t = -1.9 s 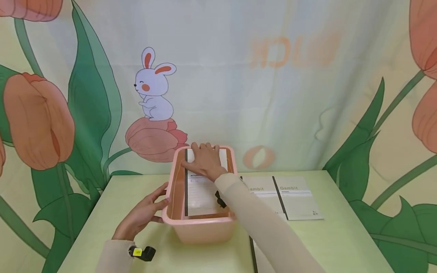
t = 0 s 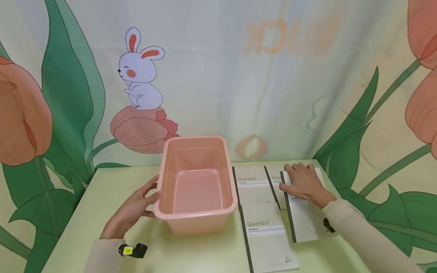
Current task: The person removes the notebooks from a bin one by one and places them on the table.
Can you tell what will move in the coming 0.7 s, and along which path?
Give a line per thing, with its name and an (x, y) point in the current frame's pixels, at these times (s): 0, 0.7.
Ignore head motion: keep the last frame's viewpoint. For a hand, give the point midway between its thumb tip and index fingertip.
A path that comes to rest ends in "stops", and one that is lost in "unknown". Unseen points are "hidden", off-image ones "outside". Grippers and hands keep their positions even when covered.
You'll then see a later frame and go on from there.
white notebook with black spine: (307, 205) (309, 226)
right hand: (272, 173) (271, 192)

